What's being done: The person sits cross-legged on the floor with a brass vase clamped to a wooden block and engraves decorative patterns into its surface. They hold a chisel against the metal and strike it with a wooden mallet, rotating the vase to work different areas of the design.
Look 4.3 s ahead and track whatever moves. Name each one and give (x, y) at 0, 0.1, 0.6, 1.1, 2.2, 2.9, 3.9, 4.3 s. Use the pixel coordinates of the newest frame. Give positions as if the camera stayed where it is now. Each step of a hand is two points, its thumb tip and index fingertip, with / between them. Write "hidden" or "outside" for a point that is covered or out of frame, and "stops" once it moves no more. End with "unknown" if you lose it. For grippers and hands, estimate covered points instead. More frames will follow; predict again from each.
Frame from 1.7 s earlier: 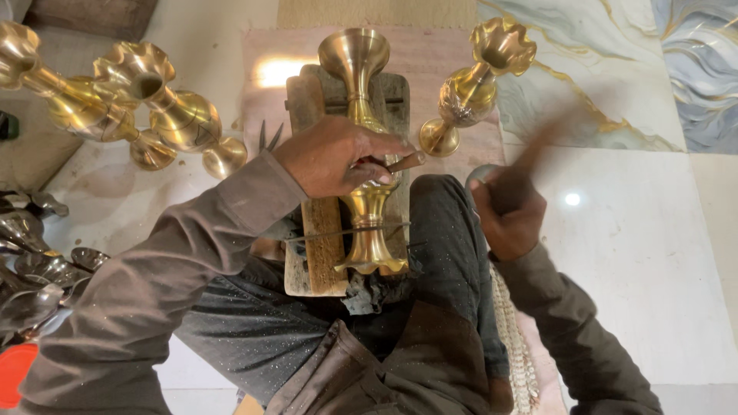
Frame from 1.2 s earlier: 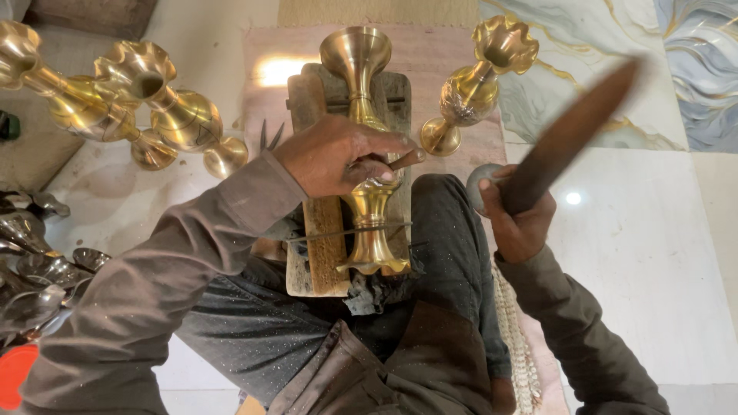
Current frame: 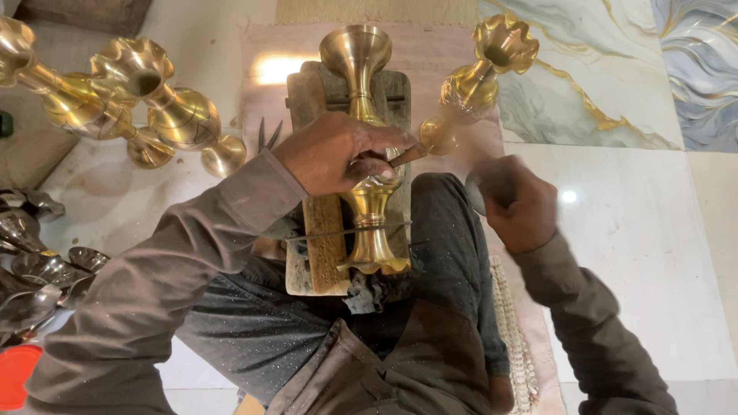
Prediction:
flat wooden mallet: (480, 156) (496, 146) (576, 124) (499, 154) (447, 170) (480, 158) (449, 229) (374, 289)
small metal chisel: (405, 157) (405, 157) (404, 156) (405, 153) (394, 162) (401, 159) (311, 185) (308, 187)
left hand: (389, 175)/(412, 143) (388, 174)/(410, 143) (390, 174)/(415, 138) (390, 171)/(417, 137) (378, 175)/(399, 151) (386, 177)/(410, 145) (324, 186)/(305, 168) (331, 193)/(305, 176)
right hand: (484, 178)/(496, 171) (485, 182)/(495, 171) (491, 177)/(500, 167) (492, 180)/(503, 168) (458, 211)/(476, 196) (481, 191)/(488, 178) (402, 258)/(413, 235) (397, 268)/(401, 253)

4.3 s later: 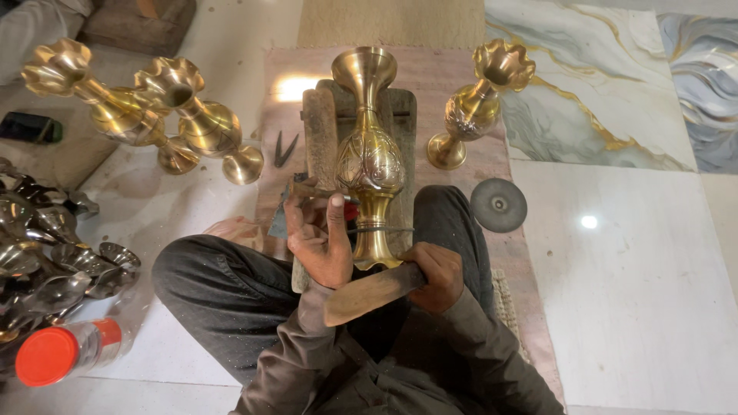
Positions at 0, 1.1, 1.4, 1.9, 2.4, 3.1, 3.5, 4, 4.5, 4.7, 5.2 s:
flat wooden mallet: (376, 293) (433, 169) (434, 168) (441, 155) (460, 159) (469, 165) (479, 166) (481, 164) (439, 172) (438, 173) (445, 173)
small metal chisel: (317, 193) (388, 175) (396, 169) (395, 170) (395, 171) (394, 170) (393, 169) (393, 170) hidden hidden hidden
left hand: (337, 198)/(315, 182) (383, 188)/(388, 160) (391, 187)/(398, 156) (388, 188)/(399, 161) (386, 187)/(393, 166) (384, 184)/(391, 162) (386, 186)/(393, 162) (386, 186)/(392, 163) (383, 189)/(391, 167) (382, 187)/(392, 164) (383, 189)/(392, 171)
right hand: (399, 274)/(403, 259) (460, 219)/(468, 175) (470, 206)/(475, 160) (486, 201)/(481, 153) (487, 203)/(484, 156) (492, 199)/(502, 152) (496, 201)/(494, 156) (494, 197)/(502, 150) (498, 203)/(489, 162) (501, 203)/(501, 161) (499, 199)/(493, 159)

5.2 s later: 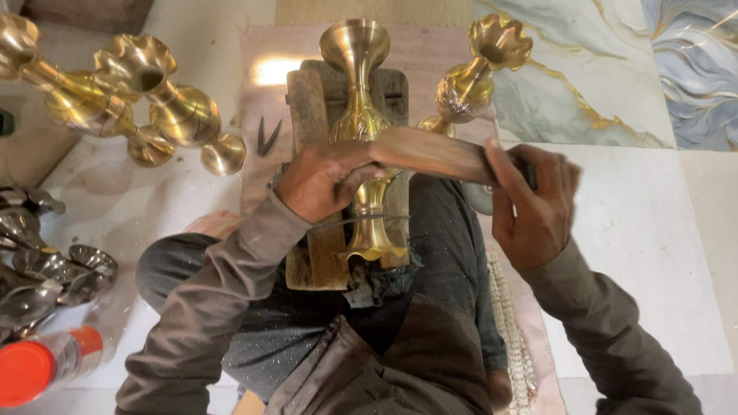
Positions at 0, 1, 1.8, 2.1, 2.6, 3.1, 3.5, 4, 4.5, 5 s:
flat wooden mallet: (444, 158) (440, 164) (493, 166) (442, 164) (450, 164) (511, 171) (472, 175) (510, 182) (475, 174) (435, 168)
left hand: (379, 177)/(388, 157) (374, 178)/(386, 153) (377, 180)/(393, 152) (370, 176)/(394, 152) (370, 180)/(390, 159) (369, 180)/(392, 151) (364, 177)/(388, 158) (363, 179)/(385, 156) (367, 179)/(389, 160) (358, 179)/(385, 158)
right hand: (500, 183)/(496, 142) (503, 185)/(503, 147) (499, 185)/(506, 146) (503, 188)/(494, 153) (498, 183)/(499, 149) (497, 181)/(508, 151) (504, 186)/(506, 155) (498, 184)/(507, 154) (499, 182)/(513, 150) (497, 184)/(494, 155)

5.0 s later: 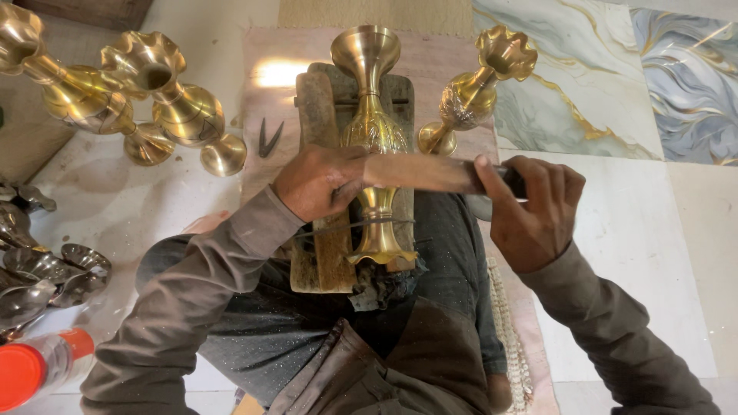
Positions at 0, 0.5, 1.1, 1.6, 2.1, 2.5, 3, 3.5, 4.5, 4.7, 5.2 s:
flat wooden mallet: (441, 174) (440, 197) (456, 197) (459, 190) (486, 188) (464, 182) (475, 181) (520, 191) (496, 177) (541, 164) (519, 166)
small metal chisel: hidden hidden (291, 159) (407, 159) (415, 170) (412, 171) (417, 168) (418, 167) (418, 163) stops
left hand: (363, 183)/(392, 163) (357, 187)/(385, 169) (325, 166)/(313, 129) (396, 179)/(418, 149) (398, 185)/(427, 158) (397, 186)/(428, 159) (402, 184)/(431, 153) (401, 186)/(436, 153) (399, 182)/(429, 149) stops
right hand: (502, 191)/(500, 163) (497, 207)/(508, 180) (452, 235)/(468, 193) (464, 234)/(474, 188) (482, 224)/(500, 183) (489, 220)/(508, 189) (495, 220)/(511, 182) (498, 218)/(523, 182) (501, 212)/(525, 176) (503, 207)/(524, 170) (499, 209)/(521, 169)

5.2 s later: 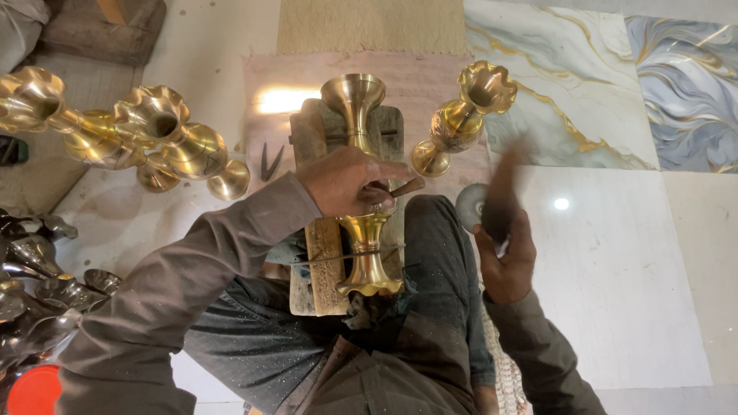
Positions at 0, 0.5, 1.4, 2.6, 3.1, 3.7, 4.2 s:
flat wooden mallet: (503, 191) (452, 193) (500, 181) (437, 156) (434, 150) (460, 120) (431, 114)
small metal chisel: (406, 188) (400, 191) (399, 182) (389, 178) (385, 176) (379, 175) (373, 176)
left hand: (391, 207)/(416, 174) (387, 209)/(408, 175) (389, 202)/(405, 166) (385, 196)/(397, 157) (384, 195)/(392, 162) (382, 192)/(382, 157) (376, 191)/(375, 159)
right hand: (485, 231)/(504, 195) (484, 227)/(491, 196) (491, 208)/(506, 171) (486, 193)/(478, 147) (484, 182)/(472, 138) (469, 167)/(467, 117) (464, 159)/(452, 106)

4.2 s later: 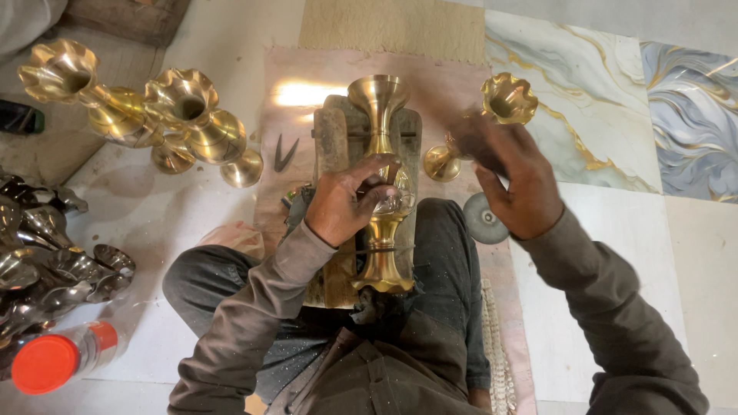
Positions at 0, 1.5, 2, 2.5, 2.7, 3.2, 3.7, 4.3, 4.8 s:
flat wooden mallet: (455, 121) (404, 147) (411, 123) (404, 133) (409, 124) (401, 134) (408, 156) (396, 146) (404, 156)
small metal chisel: (390, 176) (374, 179) (372, 179) (371, 180) (371, 180) (369, 182) (368, 188) stops
left hand: (391, 191)/(393, 160) (386, 192)/(378, 163) (384, 194)/(376, 164) (383, 194)/(373, 167) (382, 194)/(374, 167) (382, 195)/(372, 168) (381, 198)/(371, 171) (378, 198)/(368, 168) (381, 198)/(372, 173)
right hand: (483, 167)/(477, 114) (473, 160)/(439, 125) (471, 160)/(448, 115) (473, 161)/(442, 120) (467, 159)/(439, 120) (466, 159)/(439, 118) (472, 155)/(431, 131) (469, 165)/(430, 136) (473, 167)/(445, 128)

